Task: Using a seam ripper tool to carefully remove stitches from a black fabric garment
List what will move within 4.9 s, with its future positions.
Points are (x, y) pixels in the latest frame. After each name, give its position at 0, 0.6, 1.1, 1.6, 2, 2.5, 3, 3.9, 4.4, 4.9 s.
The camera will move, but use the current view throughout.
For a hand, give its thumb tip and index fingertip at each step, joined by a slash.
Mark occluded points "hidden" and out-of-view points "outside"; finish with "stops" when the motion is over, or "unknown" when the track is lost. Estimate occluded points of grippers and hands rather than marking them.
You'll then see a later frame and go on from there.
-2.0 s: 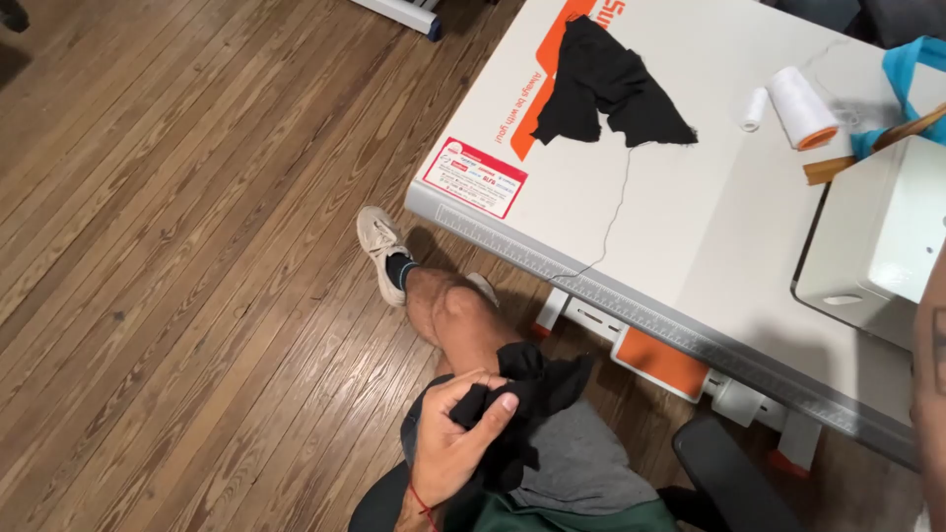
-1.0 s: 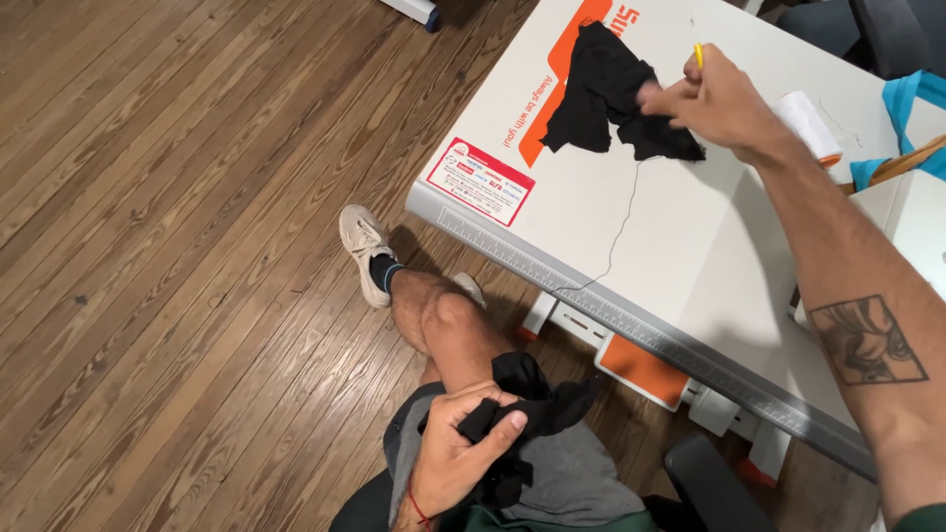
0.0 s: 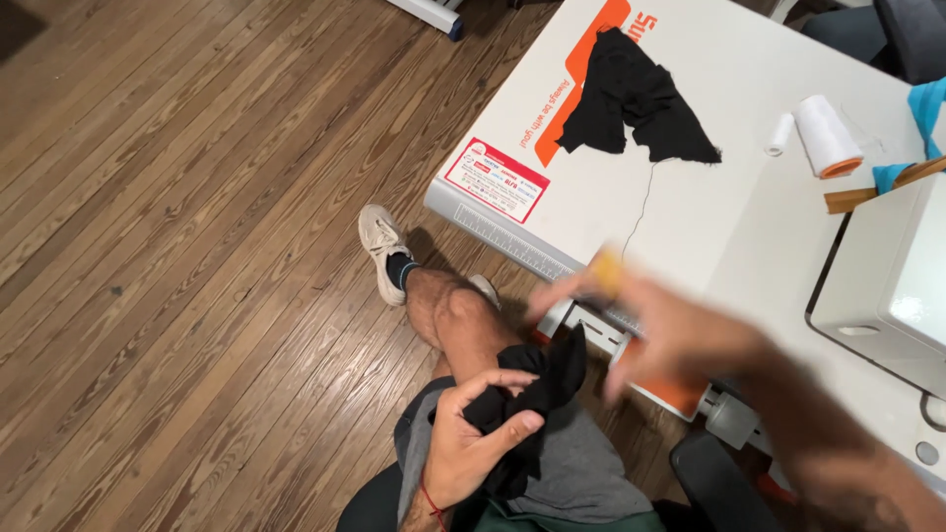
black fabric garment: (528, 399) (527, 430) (546, 434) (551, 428) (530, 412) (531, 413) (536, 413) stops
yellow-handled seam ripper: (606, 269) (577, 354) (612, 366) (627, 366) (590, 515) stops
left hand: (540, 412)/(533, 385) (534, 410)/(535, 396) (539, 446)/(534, 430) (528, 476)/(524, 472) (526, 490)/(523, 481) (525, 496)/(526, 494) (531, 496)/(533, 497) (507, 497)/(501, 509) (528, 511)/(519, 522) (525, 514)/(518, 524)
right hand: (607, 368)/(552, 293) (533, 431)/(569, 385) (566, 429)/(568, 401) (561, 419)/(586, 405) (602, 511)/(601, 525) (604, 520)/(570, 512) (605, 517)/(606, 521) (603, 513)/(602, 522) (601, 515)/(602, 518) (602, 522)/(602, 520)

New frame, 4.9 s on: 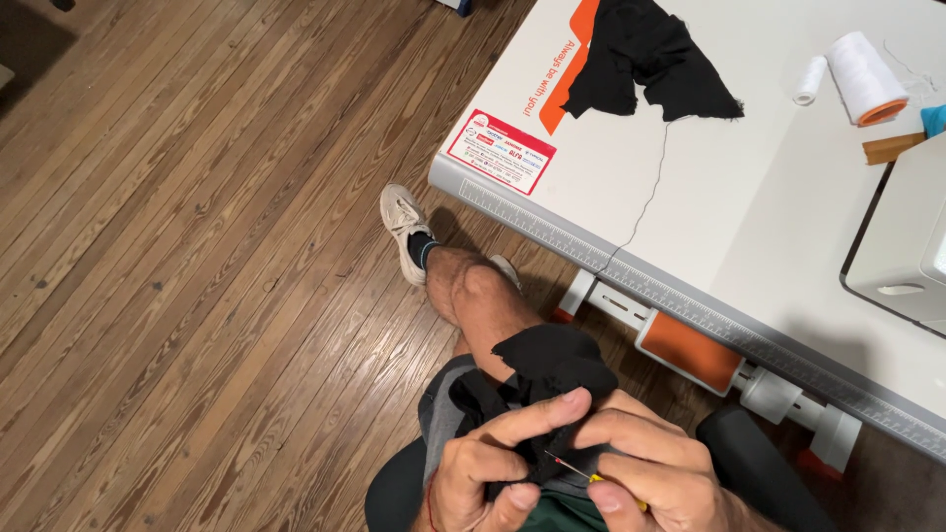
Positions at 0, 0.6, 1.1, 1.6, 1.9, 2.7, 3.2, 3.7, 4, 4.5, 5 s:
black fabric garment: (538, 387) (541, 390) (543, 385) (548, 391) (548, 391) (569, 399) (569, 415) (579, 405) (564, 387) (537, 376) (536, 373)
yellow-handled seam ripper: (594, 477) (598, 492) (596, 493) (591, 490) (587, 476) (648, 407) (631, 348) (659, 320) (654, 406) (598, 465) (599, 459)
left hand: (524, 481)/(520, 492) (523, 512)/(513, 507) (518, 510)/(508, 506) (547, 526)/(531, 520) outside (543, 446)/(537, 448) (557, 410)/(554, 394) (564, 418)/(568, 405) (542, 412)/(550, 406) (548, 445)/(559, 425) (554, 442)/(565, 421)
right hand: (603, 488)/(609, 488) (608, 489)/(614, 505) (602, 495)/(607, 502) (598, 493)/(603, 497) (601, 490)/(599, 492) (573, 427)/(595, 403) (577, 388)/(600, 376) (591, 389)/(657, 359) (637, 436)/(639, 426) (605, 475)/(618, 472) (606, 468)/(611, 469)

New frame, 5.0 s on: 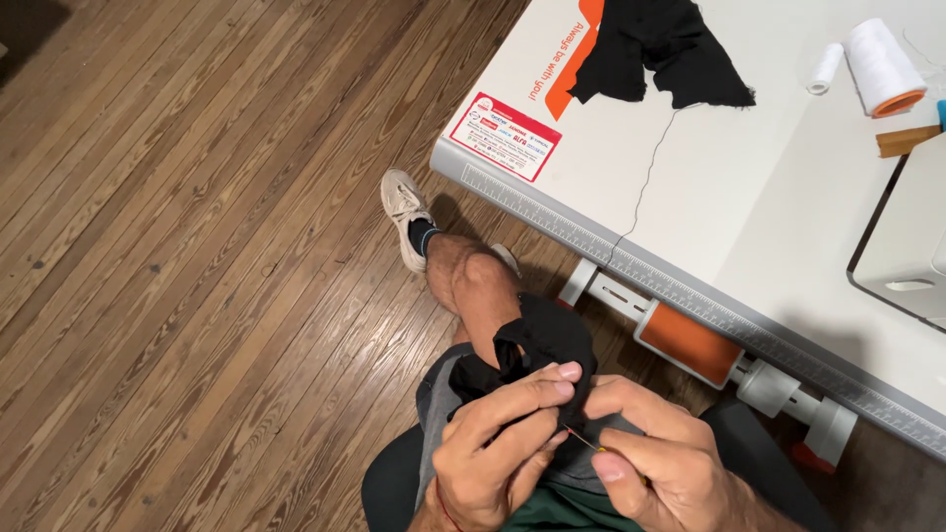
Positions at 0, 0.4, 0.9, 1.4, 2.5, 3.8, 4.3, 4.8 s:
black fabric garment: (538, 362) (538, 359) (549, 373) (560, 387) (556, 372) (561, 379) (555, 419) (563, 412)
yellow-handled seam ripper: (600, 449) (599, 426) (648, 352) (684, 326) (612, 486) (649, 468) (607, 358) (657, 388)
left hand: (556, 431)/(566, 411) (565, 427)/(577, 415) (567, 421)/(568, 410) (560, 437)/(567, 431) (550, 469)/(537, 472) (517, 450)/(514, 456) (530, 424)/(535, 424) (546, 421)/(551, 406)
right hand: (608, 459)/(611, 459) (609, 438)/(600, 456) (596, 434)/(601, 386) (603, 394)/(668, 371) (600, 480)/(627, 485) (653, 493)/(643, 459) (554, 448)/(601, 399) (583, 430)/(645, 410)

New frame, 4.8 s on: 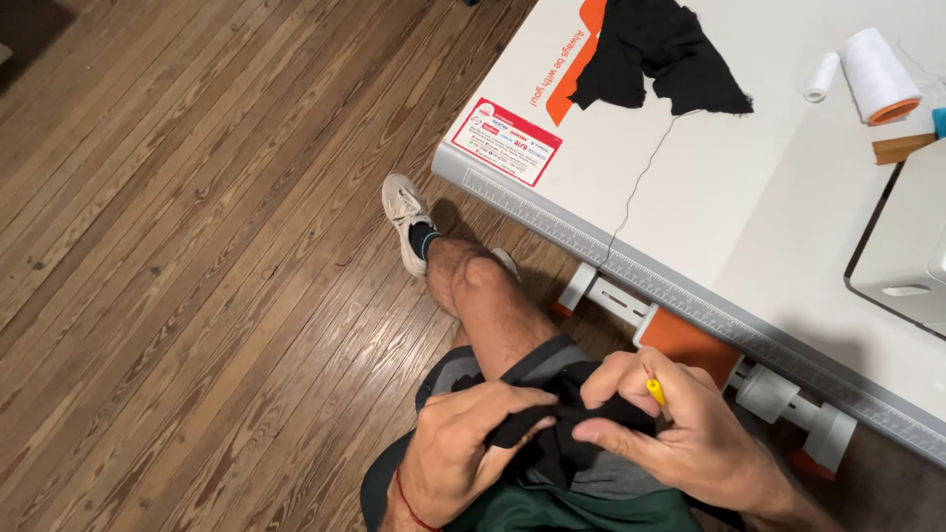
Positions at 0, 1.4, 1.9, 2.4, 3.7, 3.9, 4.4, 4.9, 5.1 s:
black fabric garment: (562, 414) (550, 389) (548, 384) (549, 385) (557, 386) stops
yellow-handled seam ripper: (655, 390) (588, 486) (587, 476) (588, 480) (592, 481) (594, 482) (582, 466) (593, 480) (592, 482)
left hand: (544, 423)/(550, 407) (551, 445)/(541, 454) (557, 449)/(535, 457) (550, 445)/(537, 452) (530, 464)/(531, 474) (527, 467)/(523, 470) (559, 487)/(530, 480) (524, 475)/(503, 479) (522, 475)/(501, 472)
right hand: (581, 432)/(643, 412) (586, 481)/(614, 497) (594, 481)/(605, 486) (596, 488)/(598, 483) (593, 484)/(602, 499) (593, 485)/(601, 499) (590, 480)/(570, 465) (592, 478)/(626, 504) (589, 477)/(623, 502)

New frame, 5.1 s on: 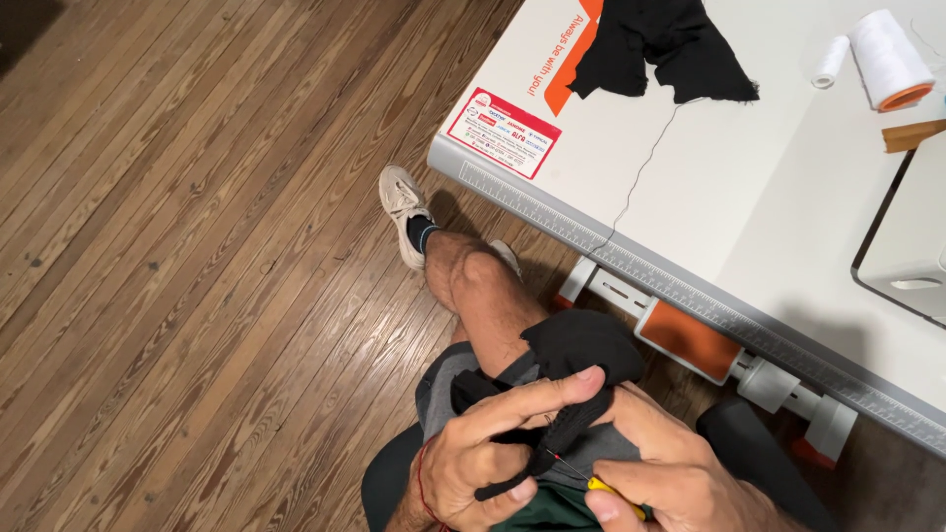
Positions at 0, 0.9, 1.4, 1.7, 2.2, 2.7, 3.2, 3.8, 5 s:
black fabric garment: (562, 384) (542, 403) (555, 404) (553, 404) (529, 383) (526, 380) (528, 372) (538, 387) (531, 375)
yellow-handled seam ripper: (596, 483) (632, 368) (664, 355) (654, 358) (602, 488) (600, 484) (597, 472) (679, 391) (614, 475)
left hand: (523, 477)/(502, 472) (542, 433)/(549, 423) (547, 430)/(545, 427) (542, 446)/(550, 437) (527, 454)/(541, 444) (529, 454)/(547, 443) (557, 453)/(563, 453) (539, 440)/(562, 427) (526, 474)/(538, 469)
right hand: (593, 479)/(627, 503) (567, 450)/(596, 397) (586, 428)/(666, 391) (571, 431)/(647, 391) (606, 495)/(618, 494) (607, 479)/(600, 482) (596, 471)/(598, 470) (616, 446)/(651, 412) (614, 485)/(612, 488)

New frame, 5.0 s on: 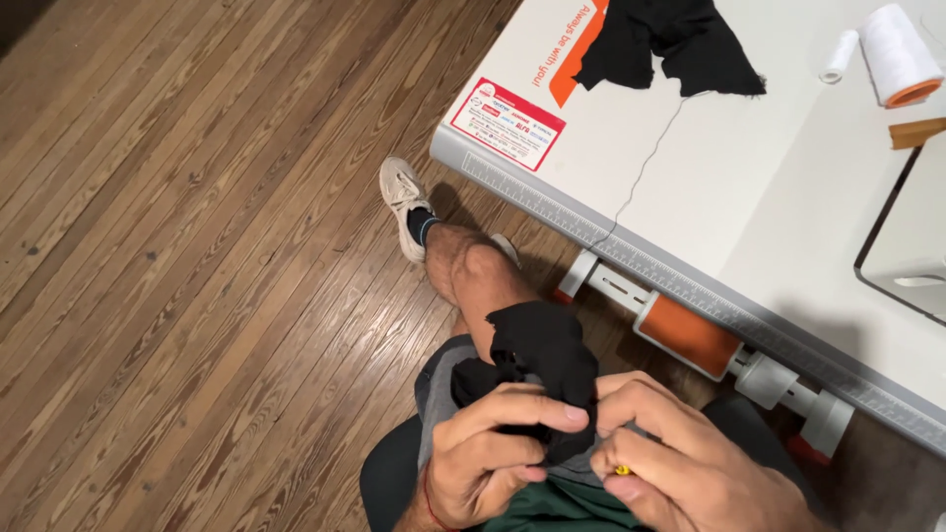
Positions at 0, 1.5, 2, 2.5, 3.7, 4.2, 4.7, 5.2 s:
black fabric garment: (538, 369) (550, 370) (557, 372) (563, 371) stops
yellow-handled seam ripper: (621, 470) (601, 473) (634, 475) (634, 476) (642, 479) (642, 484) (638, 473) (646, 480)
left hand: (532, 468)/(544, 463) (549, 478)/(547, 481) (537, 475)/(538, 475) (533, 470)/(530, 479) (537, 495)/(531, 488) (561, 497)/(528, 489) (560, 503)/(521, 492) (552, 497)/(523, 486)
right hand: (621, 480)/(617, 483) (599, 475)/(626, 492) (630, 472)/(653, 497) (632, 474)/(656, 501) (631, 480)/(681, 507) (624, 484)/(653, 514) (637, 477)/(681, 508) (632, 481)/(696, 506)

